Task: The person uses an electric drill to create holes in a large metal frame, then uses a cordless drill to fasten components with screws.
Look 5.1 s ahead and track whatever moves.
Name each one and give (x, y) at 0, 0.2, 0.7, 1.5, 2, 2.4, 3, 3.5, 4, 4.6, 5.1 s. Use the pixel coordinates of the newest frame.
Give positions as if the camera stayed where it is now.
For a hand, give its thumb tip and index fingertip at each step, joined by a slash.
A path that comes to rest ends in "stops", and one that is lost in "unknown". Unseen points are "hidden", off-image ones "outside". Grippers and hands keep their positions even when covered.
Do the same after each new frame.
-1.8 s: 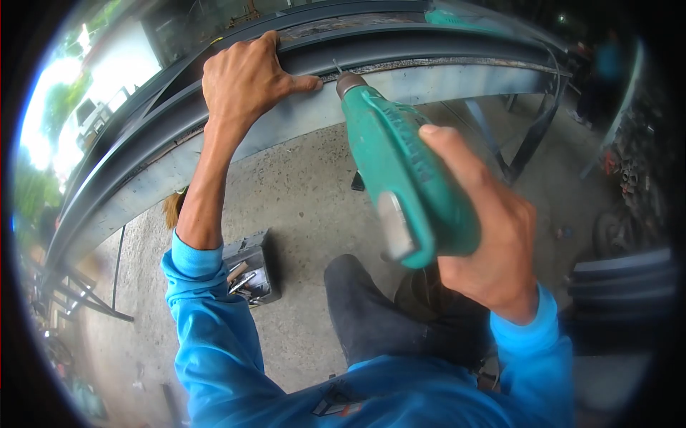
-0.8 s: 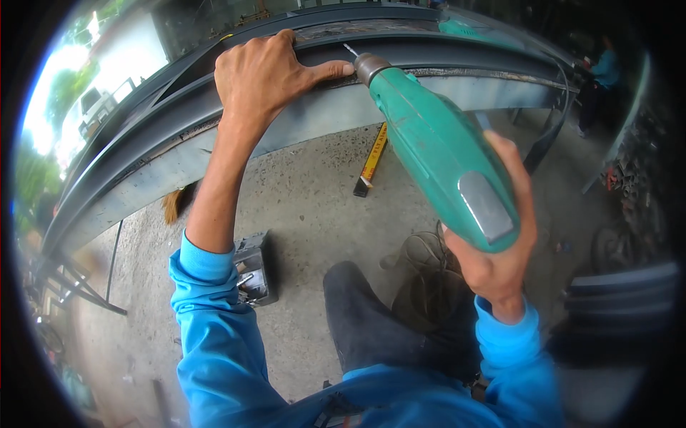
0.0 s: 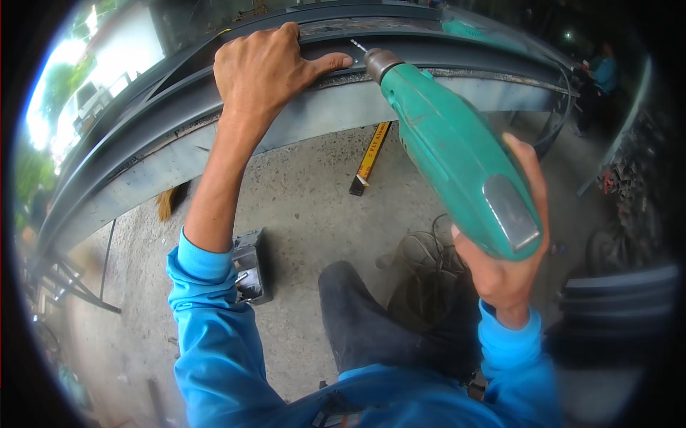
green corded electric drill: (456, 155) (458, 154) (458, 156) (466, 141) (451, 144) (449, 145) (425, 155) (544, 209) (547, 214) (550, 224) (550, 224)
left hand: (352, 71)/(285, 56) (350, 69)/(285, 53) (349, 69)/(286, 51) (345, 66)/(285, 55) (344, 66)/(285, 59) (343, 67)/(287, 56) (340, 66)/(284, 55) (303, 46)/(258, 27) (330, 39)/(270, 21) stops
right hand: (471, 232)/(508, 143) (473, 229)/(510, 143) (469, 232)/(508, 146) (486, 210)/(517, 112) (461, 208)/(507, 105) (481, 205)/(500, 96) (440, 236)/(468, 119) (525, 232)/(555, 212) (539, 232)/(559, 233) (534, 241)/(562, 243) (533, 242)/(562, 245)

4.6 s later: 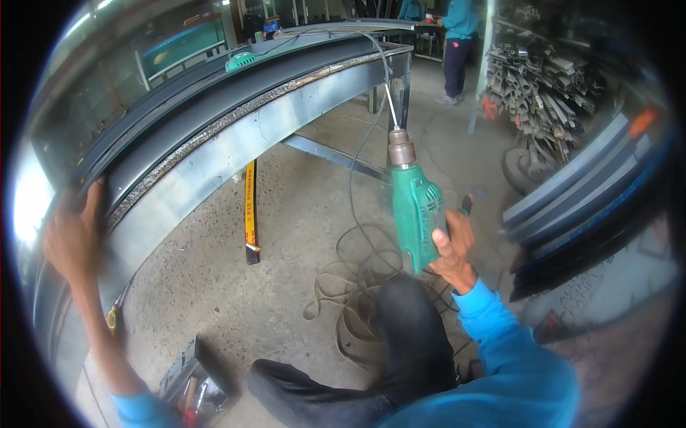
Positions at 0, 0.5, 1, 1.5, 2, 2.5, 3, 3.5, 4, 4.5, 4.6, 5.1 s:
green corded electric drill: (416, 212) (415, 214) (418, 214) (407, 229) (345, 313) (356, 295) (363, 291) (366, 293) (351, 266) (507, 66) outside hidden
left hand: (96, 182)/(63, 189) (97, 183)/(65, 187) (97, 181)/(65, 189) (94, 189)/(76, 183) (342, 248)/(346, 259) (359, 252)/(354, 263) (364, 250)/(362, 258) (320, 214)/(324, 213) (170, 111)/(142, 103) (183, 127)/(164, 118) (184, 129)/(164, 122) (305, 27)/(249, 16)
right hand: (412, 235)/(436, 229) (410, 238)/(436, 234) (411, 240)/(442, 233) (406, 248)/(426, 249) (368, 305)/(367, 284) (369, 310)/(365, 295) (372, 307)/(371, 291) (371, 305)/(368, 282) (372, 289)/(356, 279) (573, 187)/(523, 112) (621, 70)/(558, 7) unknown

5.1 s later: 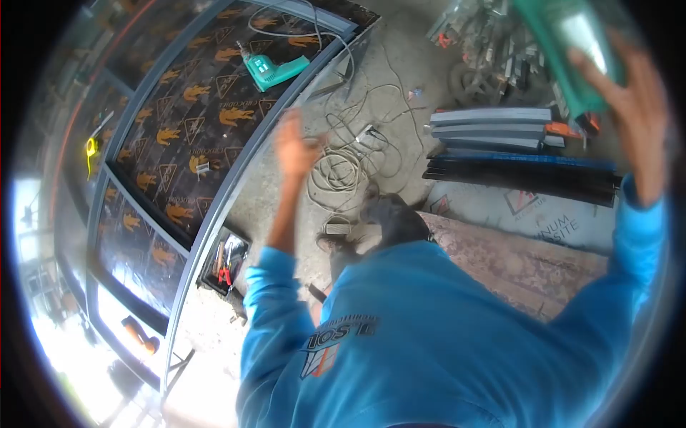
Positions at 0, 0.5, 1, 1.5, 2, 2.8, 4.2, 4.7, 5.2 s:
green corded electric drill: (568, 51) outside outside outside outside hidden hidden hidden hidden
orange cordless drill: (140, 336) (140, 336) (140, 336) (140, 336) (140, 336) (138, 338) (243, 340) (326, 285) (395, 215)
left hand: (325, 137)/(296, 111) (387, 117)/(375, 104) (261, 156)/(255, 161) (287, 234)/(282, 237) (312, 242)/(310, 243) (141, 356)/(144, 348) (208, 285)/(213, 295) (289, 225)/(294, 233) (312, 116)/(305, 110)
right hand: (614, 84)/(575, 48) (559, 13)/outside (386, 0)/outside (344, 11)/outside (275, 77)/(254, 57) (186, 231)/(178, 223) (252, 332)/(232, 311) (330, 281)/(316, 254) (391, 223)/(408, 201)

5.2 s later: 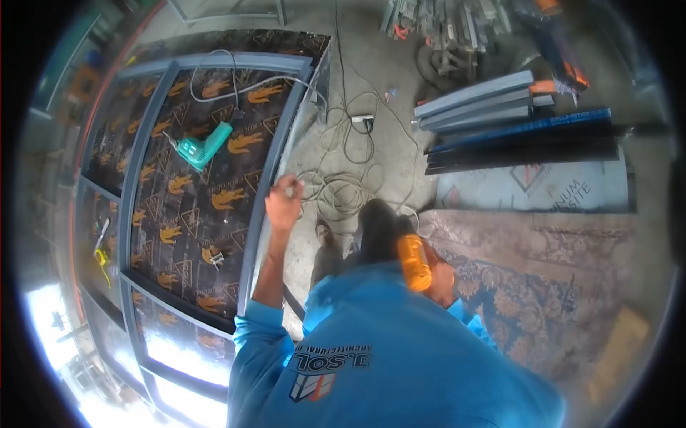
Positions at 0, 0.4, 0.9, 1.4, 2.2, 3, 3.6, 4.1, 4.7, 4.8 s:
orange cordless drill: (414, 260) (441, 193) hidden hidden (450, 121) (341, 234) (321, 212) (304, 234) (308, 247) (309, 249)
left hand: (302, 184)/(293, 178) (297, 109)/(271, 87) (304, 85)/(282, 83) (305, 85)/(276, 82) (275, 181)/(254, 182) (264, 239)/(243, 251) (265, 240)/(235, 245) (260, 254)/(236, 272) (260, 259)/(234, 273) (257, 259)/(233, 272)
right hand: (412, 266)/(423, 239) (431, 213)/(437, 207) (485, 107)/(485, 102) (480, 94)/(477, 90) (429, 142)/(420, 111) (329, 246)/(323, 233) (317, 243)/(312, 235) (311, 258)/(308, 256) (304, 265)/(295, 254) (305, 266)/(296, 257)

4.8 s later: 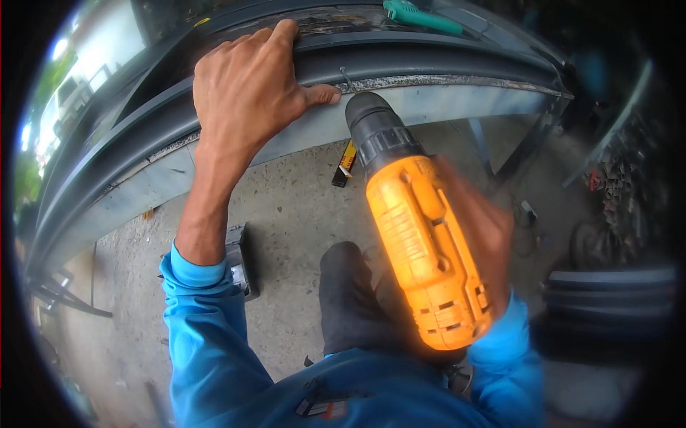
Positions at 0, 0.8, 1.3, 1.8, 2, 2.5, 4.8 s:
orange cordless drill: (418, 230) (445, 214) (418, 230) (496, 219) (480, 207) (455, 194) outside
left hand: (335, 102)/(287, 39) (330, 98)/(293, 29) (329, 100)/(292, 34) (337, 100)/(289, 40) (351, 91)/(286, 41) (348, 64)/(281, 69) (347, 87)/(277, 61)
right hand: (403, 224)/(432, 154) (448, 205)/(457, 132) (448, 194)/(446, 131) (471, 221)/(478, 188) (448, 212)/(459, 180) (424, 210)/(433, 177) outside

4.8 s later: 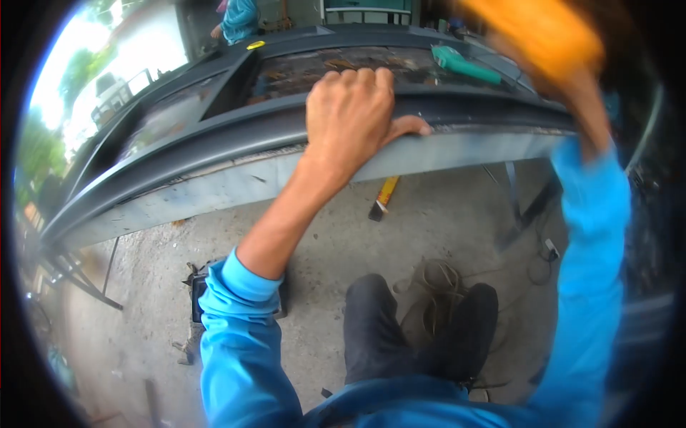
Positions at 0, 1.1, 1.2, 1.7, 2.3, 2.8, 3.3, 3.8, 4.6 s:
orange cordless drill: (536, 30) (370, 64) stops
teal corded drill with handwriting: (457, 62) (456, 58) (485, 55) (509, 267) (489, 233) (487, 244) (511, 225) (515, 226) (504, 213)
left hand: (422, 129)/(371, 99) (418, 107)/(379, 92) (417, 106)/(377, 91) (419, 148)/(369, 94) (403, 143)/(371, 84) (400, 147)/(368, 92) (396, 139)/(372, 81) (417, 133)/(363, 91) (424, 123)/(359, 99)
right hand: (490, 57)/(478, 36) (488, 68)/(462, 40) (520, 73)/(489, 35) (505, 314)/(543, 269) (496, 270)/(527, 218) (516, 277)/(512, 224) (534, 258)/(537, 198) (510, 273)/(561, 215) (513, 258)/(548, 206)

